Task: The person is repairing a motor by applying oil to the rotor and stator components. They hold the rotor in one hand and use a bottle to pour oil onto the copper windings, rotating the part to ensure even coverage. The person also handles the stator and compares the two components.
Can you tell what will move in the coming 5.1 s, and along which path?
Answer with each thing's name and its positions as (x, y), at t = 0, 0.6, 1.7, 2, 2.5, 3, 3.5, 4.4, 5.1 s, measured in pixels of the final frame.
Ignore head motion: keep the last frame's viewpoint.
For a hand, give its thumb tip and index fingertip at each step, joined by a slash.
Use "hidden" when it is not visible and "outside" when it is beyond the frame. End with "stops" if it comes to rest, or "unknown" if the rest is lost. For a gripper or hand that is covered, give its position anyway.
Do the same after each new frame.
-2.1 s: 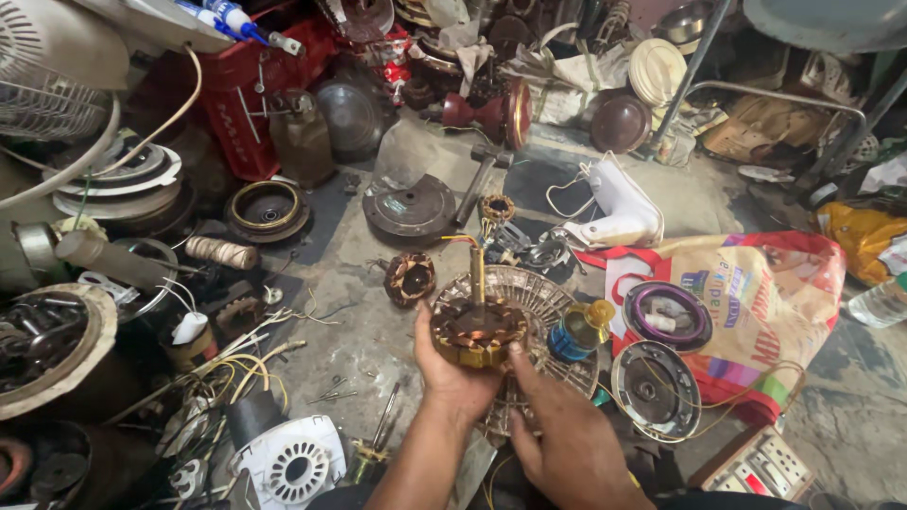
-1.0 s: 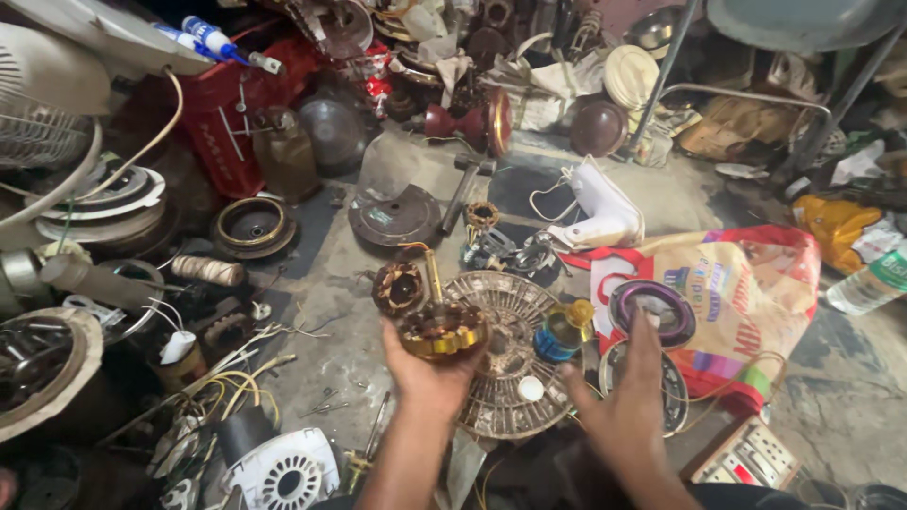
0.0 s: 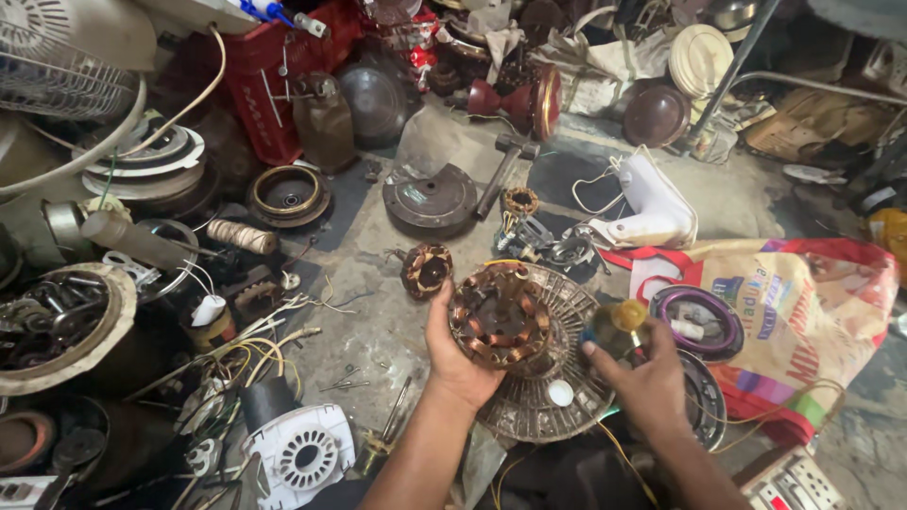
copper-wound stator with shaft and yellow rim: (499, 320) (484, 331) (512, 350) (574, 410) (711, 410) (784, 405) (813, 423) (840, 429) (830, 412)
dark worn stator with shaft: (427, 269) (427, 269) (592, 275) (882, 380) (870, 415) outside outside outside outside
small oil bottle with blue label: (614, 331) (605, 344) (808, 370) stops
left hand: (443, 282)/(506, 273) (431, 309)/(478, 290) (446, 352)/(486, 312) (506, 369)/(555, 344) (655, 370)/(705, 363) (726, 356)/(789, 356) (753, 366)/(826, 377) (778, 367)/(853, 379) (775, 350)/(847, 362)
right hand: (588, 349)/(630, 318) (580, 361)/(617, 340) (585, 266)/(589, 260) outside/(839, 328) outside/(827, 370) outside/(888, 379) outside/(902, 388) outside outside

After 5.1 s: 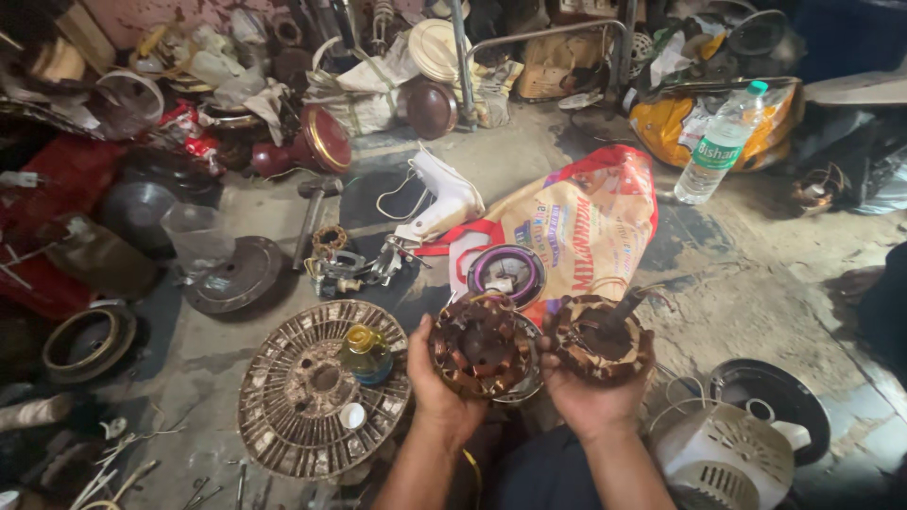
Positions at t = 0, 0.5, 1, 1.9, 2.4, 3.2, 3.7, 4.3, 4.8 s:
copper-wound stator with shaft and yellow rim: (480, 347) (475, 345) (482, 343) (482, 342) (472, 353) (471, 365) (466, 354) (481, 317) (481, 296)
dark worn stator with shaft: (597, 340) (584, 326) (582, 333) (581, 332) (659, 273) (644, 270) (626, 302) (616, 345) (588, 359)
left hand: (423, 316)/(483, 298) (412, 327)/(468, 300) (425, 319)/(479, 297) (426, 317)/(485, 299) (416, 324)/(473, 302) (414, 334)/(464, 312) (409, 328)/(467, 305) (424, 294)/(485, 278) (433, 279)/(473, 272)
right hand: (652, 324)/(583, 295) (636, 320)/(565, 294) (631, 322)/(573, 294) (630, 324)/(574, 295) (706, 277)/(663, 242) (680, 260)/(643, 236) (668, 296)/(633, 268) (652, 341)/(598, 310) (645, 354)/(571, 315)

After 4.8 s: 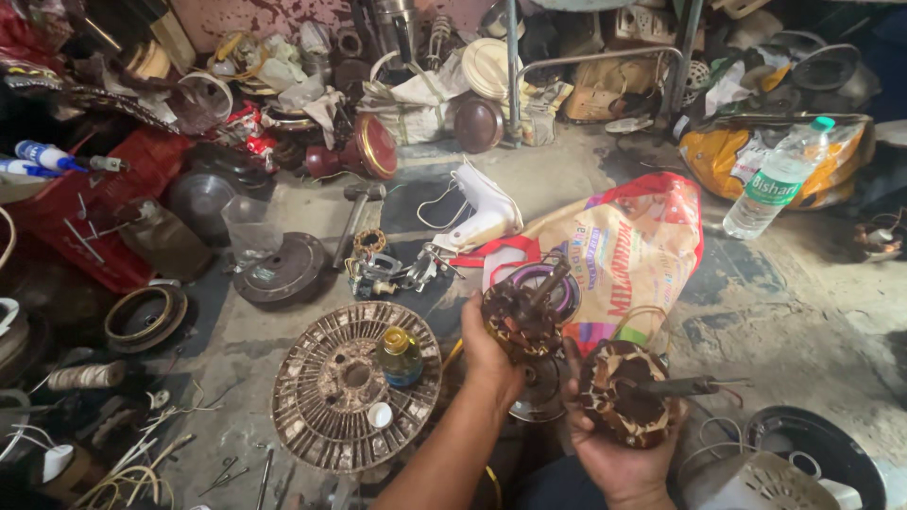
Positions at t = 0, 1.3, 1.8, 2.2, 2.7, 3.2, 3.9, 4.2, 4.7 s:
copper-wound stator with shaft and yellow rim: (520, 319) (529, 320) (521, 325) (337, 351) (360, 390) (270, 341) (286, 422) (327, 452) (279, 392)
dark worn stator with shaft: (626, 392) (634, 385) (628, 386) (628, 389) (662, 408) (664, 443) (432, 326) (419, 323) (353, 337)
left hand: (475, 298)/(514, 294) (474, 288)/(534, 279) (473, 285)/(526, 279) (284, 335)/(334, 298) (298, 364)/(350, 334) (205, 346)/(239, 312) (206, 443)/(259, 376) (221, 454)/(270, 401) (220, 398)/(251, 359)
right hand: (687, 394)/(611, 346) (688, 386)/(632, 346) (669, 378)/(626, 347) (670, 381)/(623, 350) (727, 381)/(662, 345) (651, 444)/(643, 365) (437, 298)/(420, 308) (433, 305)/(415, 317) outside/(387, 449)

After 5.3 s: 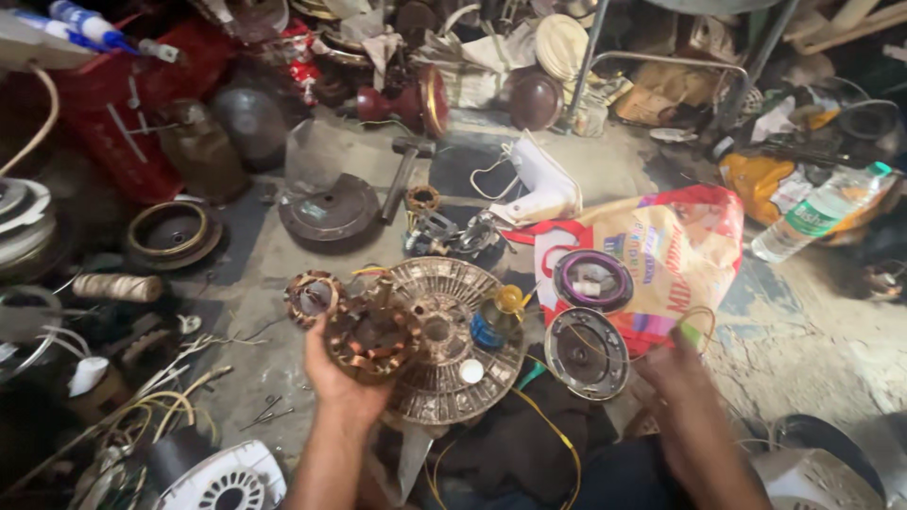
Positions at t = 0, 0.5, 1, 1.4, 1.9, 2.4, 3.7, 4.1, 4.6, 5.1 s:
copper-wound stator with shaft and yellow rim: (373, 337) (404, 319) (410, 318) (420, 329) (415, 329) (416, 331) (405, 332) stops
small oil bottle with blue label: (496, 317) (496, 317) (533, 292) (503, 289) (494, 284) (466, 287) (507, 323) (497, 325) stops
left hand: (322, 316)/(370, 295) (355, 290)/(407, 277) (359, 298)/(415, 276) (364, 304)/(420, 289) (358, 314)/(412, 290) (362, 322)/(421, 293) (349, 318)/(400, 294) (347, 318)/(397, 296) (353, 327)/(401, 304) (352, 318)/(399, 296)
right hand: (657, 359)/(665, 332) (506, 359)/(545, 302) (523, 324)/(550, 271) (528, 316)/(516, 247) (524, 306)/(501, 247) (507, 294)/(474, 246) (481, 337)/(512, 300) (523, 400)/(514, 345) (459, 416)/(441, 353) (632, 288)/(657, 315)

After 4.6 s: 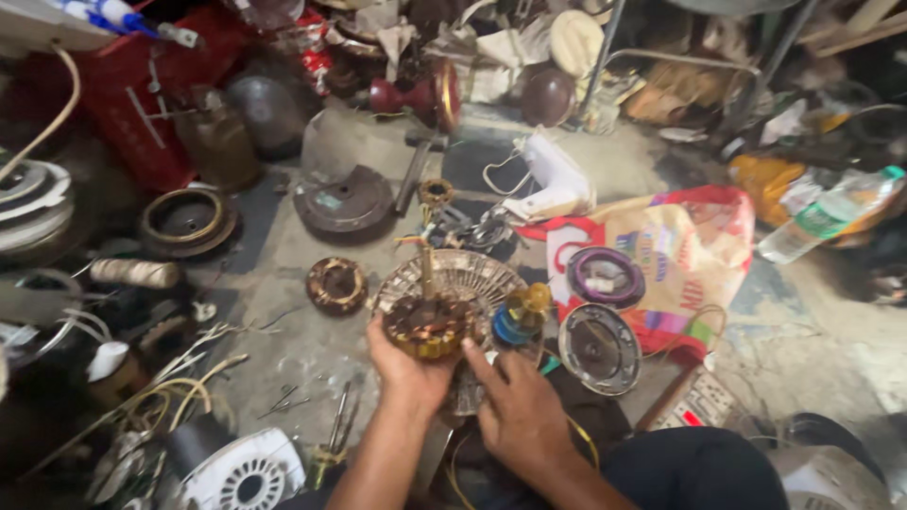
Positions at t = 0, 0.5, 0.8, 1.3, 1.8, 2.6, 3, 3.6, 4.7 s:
copper-wound stator with shaft and yellow rim: (428, 324) (428, 318) (430, 322) (442, 322) (438, 303) (423, 290) (430, 293) (439, 300) (434, 303)
small oil bottle with blue label: (520, 316) (520, 316) (520, 316) (520, 316) (520, 316) (520, 316) (528, 307) (501, 264) (527, 277)
left hand: (380, 314)/(427, 292) (380, 305)/(426, 284) (383, 307)/(429, 289) (388, 304)/(437, 281) (381, 285)/(444, 271) (379, 283)/(421, 276) (405, 287)/(429, 282) (398, 292)/(443, 287) (390, 293)/(436, 284)
right hand: (487, 402)/(471, 340) (677, 273)/(700, 301) (674, 297)/(703, 326) (508, 347)/(519, 333) (455, 240)/(454, 241) (525, 357)/(552, 290) (508, 331)/(538, 287) (539, 284)/(507, 226) (530, 306)/(531, 235)

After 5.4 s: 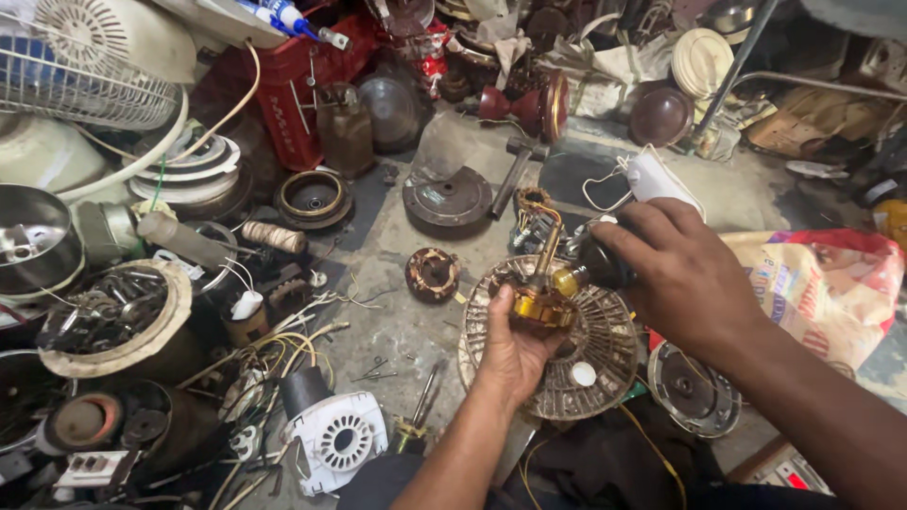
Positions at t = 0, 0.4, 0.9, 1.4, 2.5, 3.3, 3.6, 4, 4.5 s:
small oil bottle with blue label: (597, 265) (587, 263) (601, 262) (603, 261) (597, 264) (615, 261) (616, 255) (614, 250) (627, 263)
left hand: (498, 288)/(538, 283) (487, 285)/(540, 279) (484, 283)/(543, 275) stops
right hand: (628, 288)/(597, 229) (620, 293)/(588, 233) (636, 276)/(590, 228) (637, 271)/(594, 233) (639, 269)/(588, 231) (646, 264)/(604, 231) (657, 259)/(608, 223) (660, 257)/(609, 219) (656, 275)/(622, 232)

